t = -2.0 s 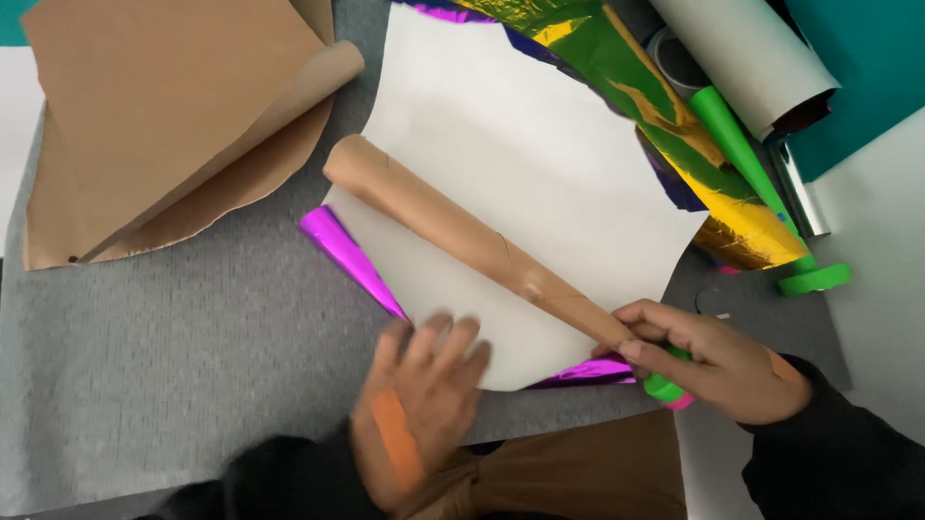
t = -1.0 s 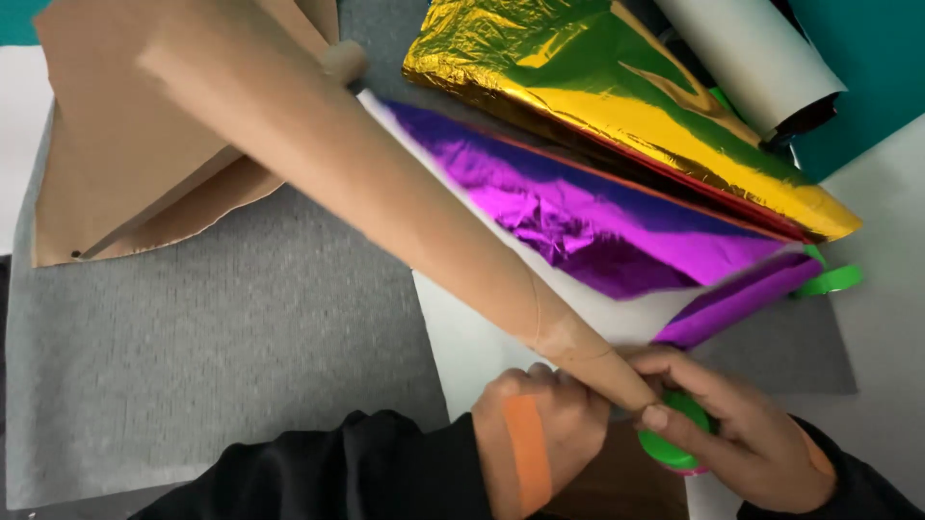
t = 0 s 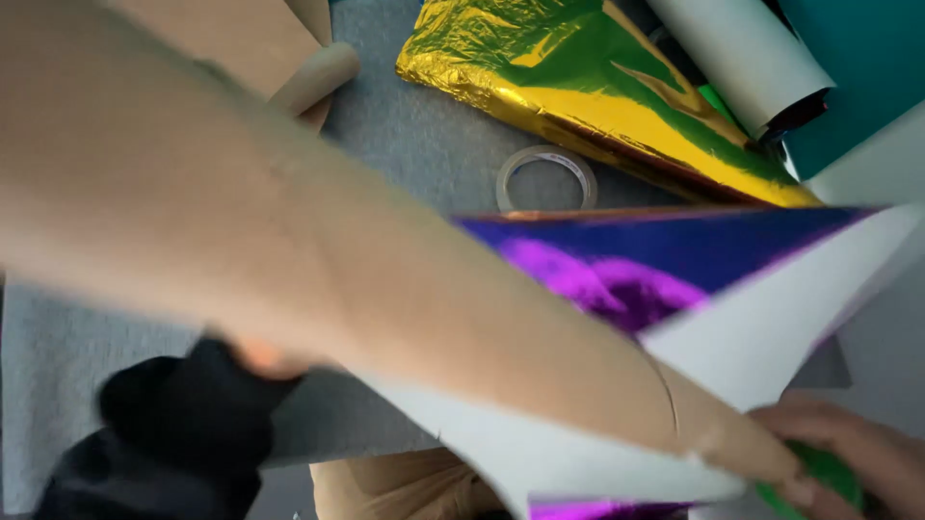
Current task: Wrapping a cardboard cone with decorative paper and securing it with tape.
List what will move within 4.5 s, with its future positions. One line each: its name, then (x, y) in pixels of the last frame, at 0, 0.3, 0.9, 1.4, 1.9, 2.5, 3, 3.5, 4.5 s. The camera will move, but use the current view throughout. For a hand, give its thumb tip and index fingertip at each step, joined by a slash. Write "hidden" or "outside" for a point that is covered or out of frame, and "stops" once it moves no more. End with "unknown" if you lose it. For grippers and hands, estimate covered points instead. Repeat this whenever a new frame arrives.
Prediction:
cardboard cone with green mouthpiece: (448, 311) (570, 179) (568, 163) (613, 141) (433, 281) (463, 274) (451, 285) (464, 271) (542, 180)
purple foil sheet with white back: (622, 332) (496, 232) (516, 269) (512, 271) (541, 262) (547, 262) (491, 298) (493, 314) (446, 245)
left hand: (341, 256)/(367, 220) (278, 191)/(256, 232) (405, 284)/(381, 264) (356, 245)/(367, 265) (369, 262)/(364, 245) (379, 277)/(372, 267) (405, 333)/(396, 299) (478, 454)/(484, 371) (493, 356)/(474, 271)
right hand: (789, 480)/(747, 419) (767, 372)/(748, 327) (675, 320)/(668, 296) (684, 297)/(688, 276) (578, 397)/(565, 371) (574, 386)/(573, 352) (567, 391)/(567, 357) (593, 387)/(589, 347) (648, 379)/(608, 350)

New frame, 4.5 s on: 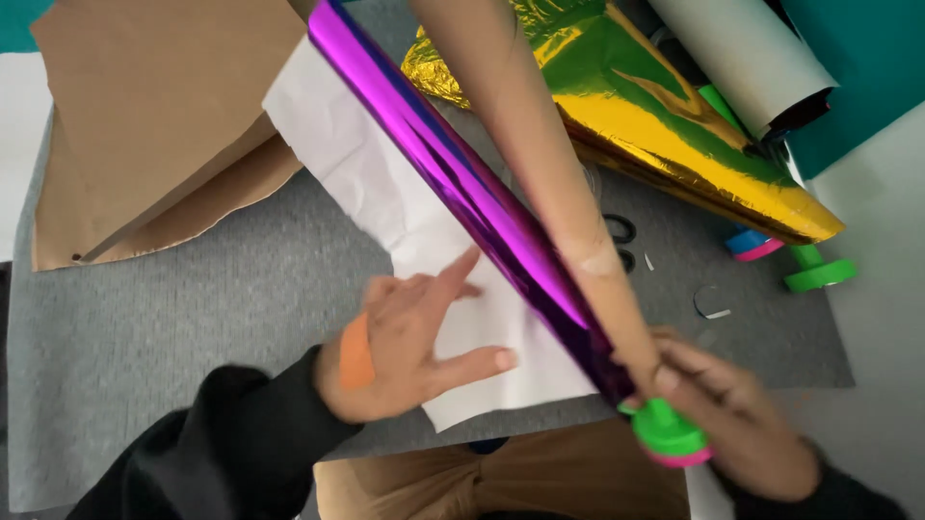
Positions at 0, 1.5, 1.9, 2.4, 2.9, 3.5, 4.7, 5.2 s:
cardboard cone with green mouthpiece: (549, 181) (506, 263) (500, 270) (491, 253) (432, 285) (441, 288) (451, 355) (445, 356)
purple foil sheet with white back: (455, 246) (468, 307) (439, 321) (466, 250) (460, 242) (463, 240) (454, 288) (451, 290)
left hand: (502, 356)/(482, 271) (520, 457)/(511, 427) (510, 447)/(503, 459) (529, 412)/(520, 359) (528, 376)/(557, 370) (536, 382)/(520, 332) (485, 396)/(449, 331) (483, 390)/(445, 333)
right hand: (656, 379)/(615, 351) (612, 379)/(586, 365) (607, 386)/(593, 364) (597, 369)/(594, 331) (578, 389)/(561, 349) (587, 384)/(580, 375) (637, 349)/(641, 342) (619, 371)/(642, 306)

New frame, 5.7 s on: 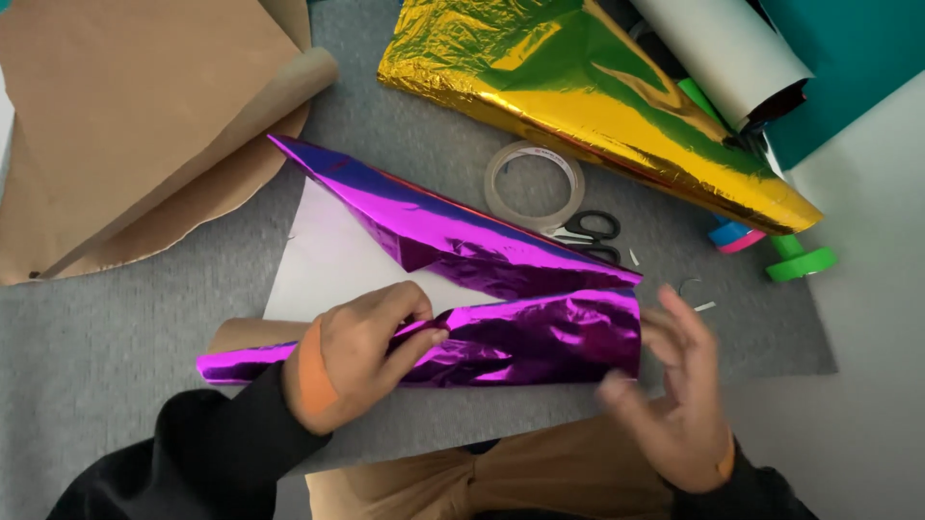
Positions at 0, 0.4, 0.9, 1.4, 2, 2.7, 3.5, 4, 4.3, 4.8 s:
cardboard cone with green mouthpiece: (431, 351) (435, 352) (467, 317) (467, 307) (460, 312) (466, 311) (495, 315) (474, 322) (445, 343) (421, 300)
purple foil sheet with white back: (434, 289) (442, 289) (467, 267) (460, 262) (440, 275) (431, 276) (461, 274) (446, 276) (425, 285) (433, 235)
left hand: (442, 332)/(419, 331) (445, 337)/(427, 333) (279, 374)/(270, 327) (285, 319)/(278, 314) (207, 333)/(230, 337) (213, 344)/(215, 342) (268, 347)/(243, 293) (512, 364)/(505, 310) (541, 367)/(543, 313) (552, 310)/(559, 295)
right hand: (611, 377)/(667, 293) (596, 399)/(635, 305) (620, 344)/(669, 256) (609, 349)/(649, 247) (625, 349)/(654, 241) (619, 353)/(621, 244) (657, 334)/(659, 292) (638, 346)/(646, 296) (627, 384)/(627, 306) (607, 364)/(637, 317)

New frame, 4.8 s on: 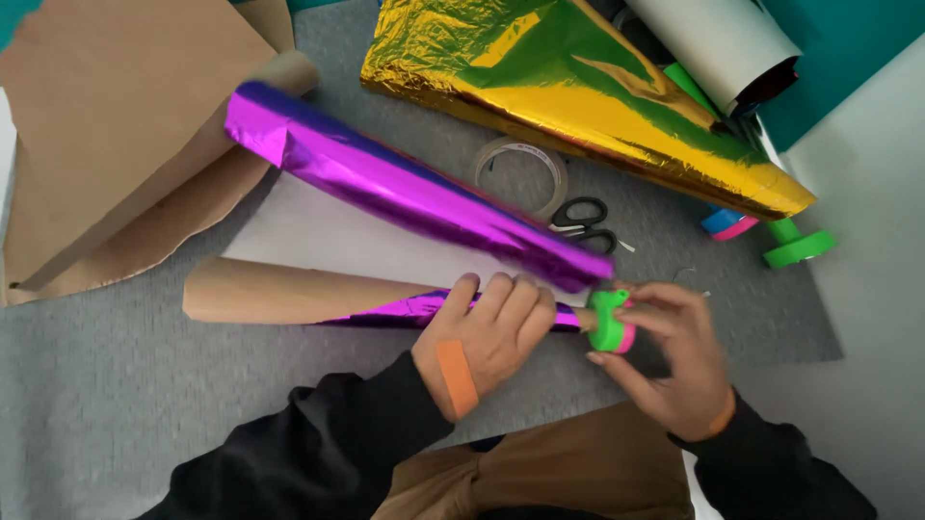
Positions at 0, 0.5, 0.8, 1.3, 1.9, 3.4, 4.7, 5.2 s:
cardboard cone with green mouthpiece: (405, 303) (407, 308) (411, 309) (427, 299) (420, 316) (435, 340) (447, 301) (455, 283)
purple foil sheet with white back: (412, 238) (414, 238) (416, 243) (426, 240) (429, 242) (429, 258) (439, 240) (443, 232)
left hand: (534, 309)/(541, 293) (532, 325)/(540, 283) (548, 333)/(547, 270) (556, 313)/(543, 314) (576, 313)/(572, 277) (585, 349)/(587, 336) (593, 308)/(593, 300) (602, 296)/(597, 291)
right hand: (595, 360)/(622, 312) (584, 357)/(603, 317) (590, 355)/(610, 316) (606, 368)/(625, 327) (590, 365)/(620, 313) (600, 365)/(603, 326) (616, 315)/(629, 309) (618, 305)/(639, 311)

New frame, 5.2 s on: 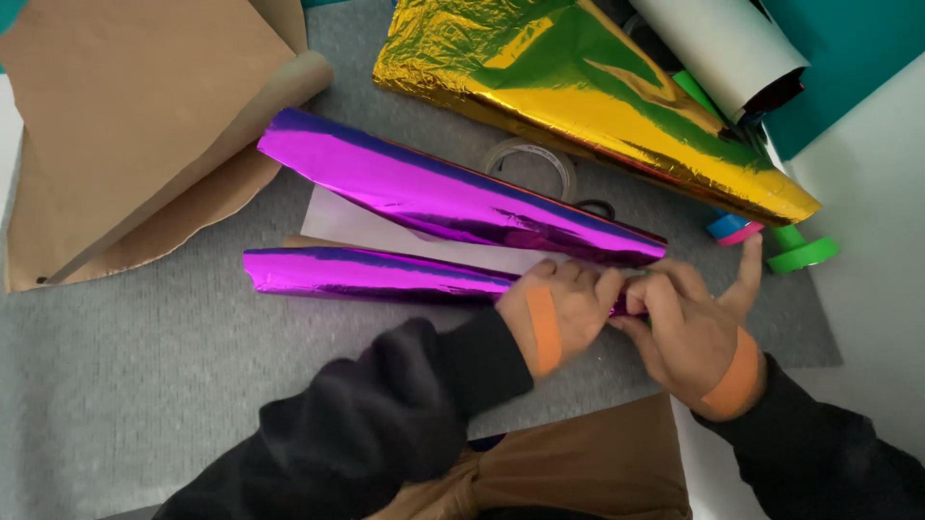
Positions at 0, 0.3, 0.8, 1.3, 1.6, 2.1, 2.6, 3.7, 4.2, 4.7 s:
cardboard cone with green mouthpiece: (462, 282) (457, 289) (448, 282) (443, 273) (441, 295) (424, 293) (432, 307) hidden (462, 276) (461, 277)
purple foil sheet with white back: (451, 231) (443, 236) (431, 230) (434, 219) (419, 234) (431, 228) (433, 237) (478, 299) (451, 202) (453, 207)
left hand: (608, 297)/(603, 292) (603, 298)/(597, 299) (599, 288)/(596, 288) (591, 297)/(589, 278) (579, 316)/(581, 281) (588, 306)/(580, 293) (556, 339)/(579, 282) (584, 318)/(592, 312) (582, 297)/(599, 282) (595, 298)/(599, 293)
right hand: (623, 306)/(645, 312) (623, 311)/(643, 311) (613, 321)/(633, 302) (601, 321)/(626, 281) (599, 316)/(617, 277) (596, 326)/(618, 315) (584, 326)/(593, 303) (691, 275)/(671, 246) (649, 220)/(758, 124) (622, 335)/(631, 295)

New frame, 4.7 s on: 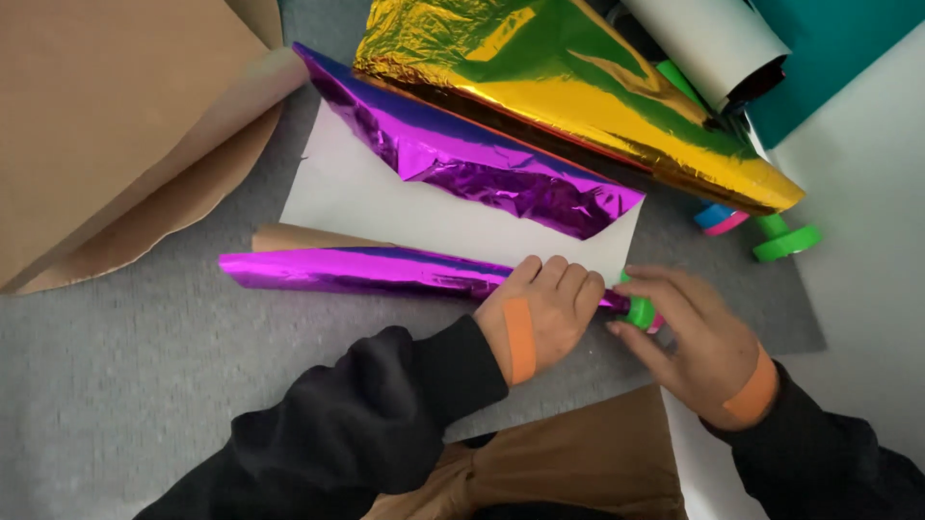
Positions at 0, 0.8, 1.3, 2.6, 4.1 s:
cardboard cone with green mouthpiece: (451, 276) (448, 267) (445, 265) (460, 239) (453, 244)
left hand: (585, 294)/(590, 289) (599, 293)/(594, 282) (599, 291)/(601, 279) (592, 279)/(590, 279) (592, 274)/(590, 282)
right hand: (613, 331)/(622, 291) (610, 297)/(610, 293) (604, 297)/(628, 298) (606, 302)/(629, 295) (607, 311)/(626, 292)

